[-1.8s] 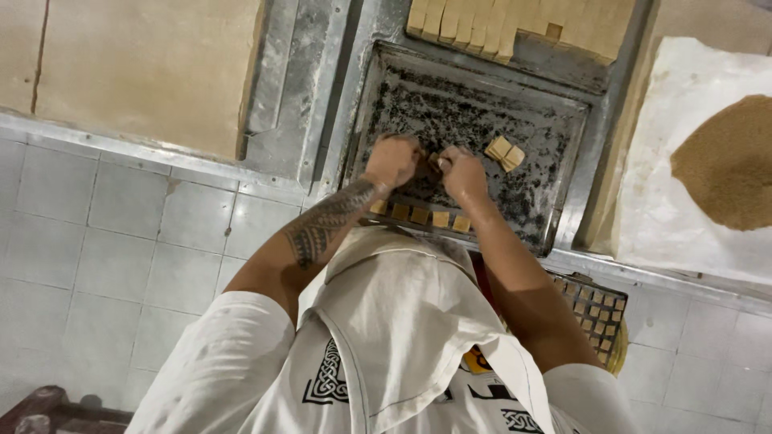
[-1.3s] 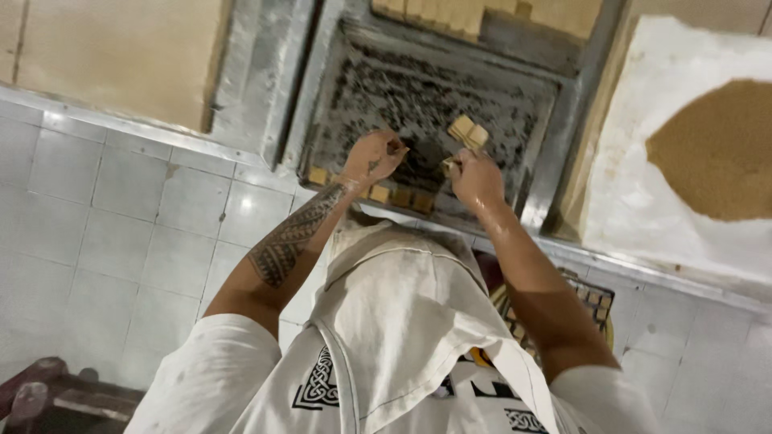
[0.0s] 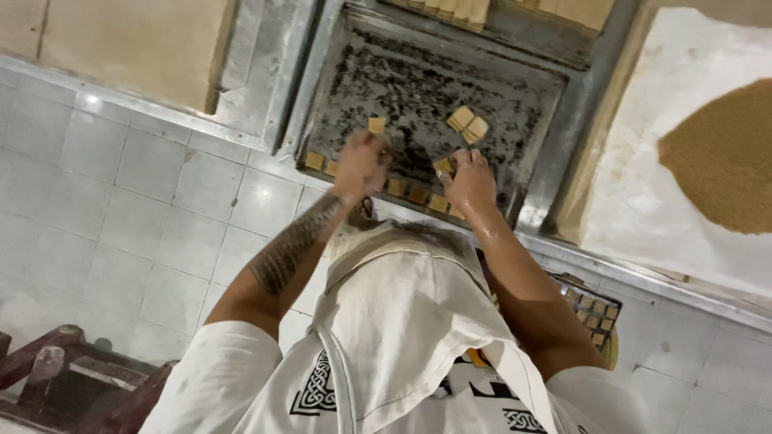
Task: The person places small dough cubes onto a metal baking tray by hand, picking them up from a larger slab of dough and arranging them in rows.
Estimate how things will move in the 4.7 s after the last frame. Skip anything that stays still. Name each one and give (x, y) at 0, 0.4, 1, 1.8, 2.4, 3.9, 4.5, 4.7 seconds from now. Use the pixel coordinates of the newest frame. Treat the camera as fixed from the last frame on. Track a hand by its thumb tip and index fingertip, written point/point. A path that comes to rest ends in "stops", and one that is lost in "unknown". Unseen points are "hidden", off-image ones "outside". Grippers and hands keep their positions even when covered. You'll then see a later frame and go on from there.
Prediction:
small dough square: (443, 166) (449, 180) (531, 225) (518, 212) (502, 224) stops
small dough square: (376, 124) (393, 137) (478, 186) (505, 207) (485, 217) stops
left hand: (388, 160)/(389, 150) (383, 139)/(383, 130) (458, 193)/(457, 186) (465, 207)/(473, 186) (469, 126)/(485, 115) (453, 196)/(463, 177) (440, 141)/(448, 124) (451, 127)/(463, 120)
right hand: (441, 175)/(456, 164) (447, 184)/(456, 176) (518, 222)/(527, 214) (496, 219)/(506, 198) (489, 154)/(495, 132) (485, 205)/(491, 185) (475, 157)/(481, 150) (474, 154)/(480, 135)

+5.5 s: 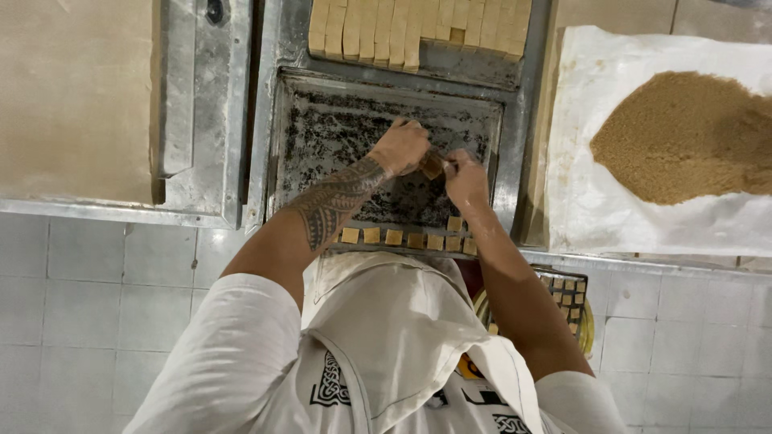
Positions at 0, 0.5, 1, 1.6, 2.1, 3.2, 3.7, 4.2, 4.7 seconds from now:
small dough square: hidden (422, 184) (420, 232) (417, 218) stops
left hand: (413, 156)/(417, 153) (417, 143)/(410, 141) (399, 216)/(399, 201) (392, 205)/(396, 176) (413, 159)/(423, 150) (357, 211)/(360, 189) (390, 160)/(395, 140) (406, 140)/(400, 134) (335, 165)/(321, 171)
right hand: (446, 165)/(449, 161) (422, 184)/(421, 173) (423, 219)/(424, 208) (420, 204)/(426, 191) (438, 179)/(445, 161) (385, 219)/(387, 195) (423, 163)/(431, 144) (426, 156)/(427, 144) (426, 166)/(428, 162)

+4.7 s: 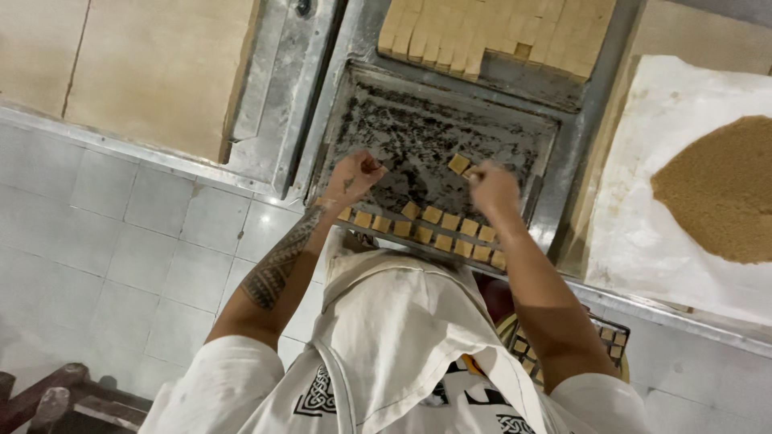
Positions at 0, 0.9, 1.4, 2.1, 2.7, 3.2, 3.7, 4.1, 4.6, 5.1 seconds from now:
left hand: (386, 164)/(371, 168) (391, 215)/(400, 190) (395, 209)/(406, 194) (437, 157)/(456, 141) (434, 158)/(436, 156) (441, 170)/(447, 150) (453, 135)/(442, 142) (356, 182)/(354, 174) (356, 189)/(364, 172) (386, 191)/(393, 170)
right hand: (473, 178)/(475, 175) (417, 212)/(424, 196) (419, 222)/(428, 201) (464, 179)/(475, 160) (467, 183)/(469, 175) (472, 184)/(479, 180) (482, 211)/(491, 211) (398, 196)/(403, 187) (383, 200)/(388, 176) (469, 180)/(478, 167)

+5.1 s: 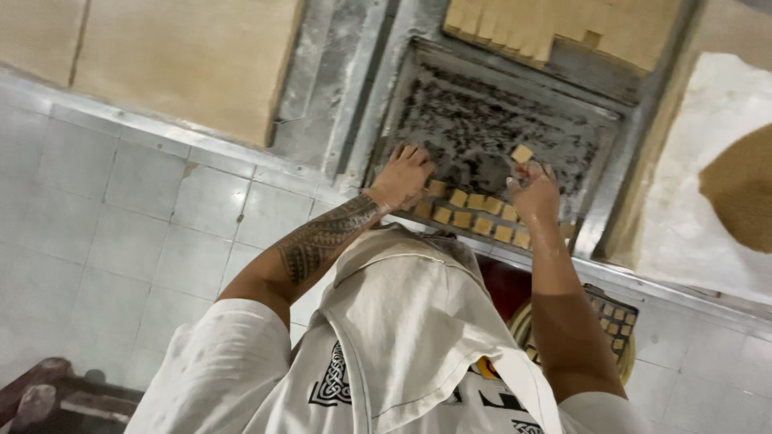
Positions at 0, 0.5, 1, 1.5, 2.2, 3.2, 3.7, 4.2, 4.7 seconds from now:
small dough square: (521, 153) (514, 151) (554, 175) (589, 207) (553, 200) hidden hidden hidden (547, 227)
stack of dough squares: hidden hidden hidden hidden hidden hidden (522, 97) (521, 82) (531, 110)
left hand: (422, 188)/(431, 167) (458, 163)/(455, 152) (466, 149)/(470, 136) (470, 156)/(467, 149) (481, 198)/(496, 181) (441, 166)/(439, 153) (416, 161)/(419, 157) (396, 174)/(396, 172) (410, 193)/(407, 192)
right hand: (510, 183)/(520, 170) (486, 156)/(488, 147) (524, 178)/(527, 177) (542, 207)/(544, 204) (511, 211)/(524, 192) (541, 36)/(551, 37) (531, 69)/(536, 71) (526, 65)/(536, 61) (530, 114)/(532, 100)

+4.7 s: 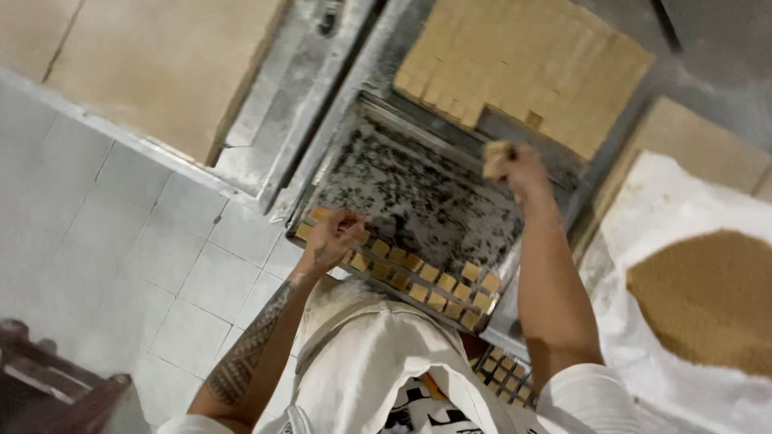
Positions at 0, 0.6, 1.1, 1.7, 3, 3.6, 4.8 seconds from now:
stack of dough squares: (496, 159) (497, 215) (488, 225) stops
left hand: (365, 224)/(365, 223) (456, 204)/(469, 191) (468, 209)/(460, 201) (422, 251)/(434, 228) (408, 209)/(401, 205) (396, 224)/(408, 204) (401, 189)/(386, 186)
right hand: (498, 162)/(502, 149) (488, 213)/(493, 197) (483, 230)/(493, 226) (446, 261)/(457, 236) (434, 227)/(438, 217) (425, 237)/(435, 215) (466, 220)/(471, 215)

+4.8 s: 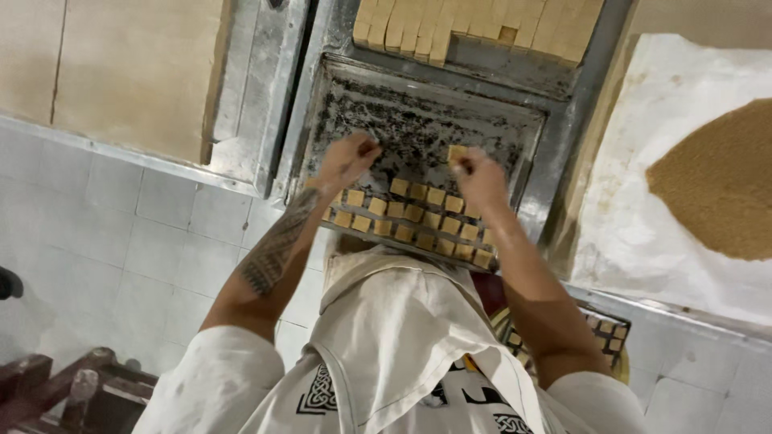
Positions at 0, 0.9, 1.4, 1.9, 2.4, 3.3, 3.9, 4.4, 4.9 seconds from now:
left hand: (382, 152)/(367, 153) (378, 185)/(387, 163) (444, 159)/(455, 146) (441, 160)/(453, 145) (442, 150)/(449, 139) (353, 169)/(360, 152) (373, 170)/(373, 146) (432, 154)/(442, 144) (429, 145)/(430, 142)
right hand: (454, 167)/(460, 161) (424, 184)/(434, 164) (473, 172)/(479, 154) (471, 167)/(474, 143) (470, 165)/(475, 152) (375, 178)/(379, 158) (441, 162)/(448, 148) (462, 166)/(466, 147) (466, 153)/(470, 149)

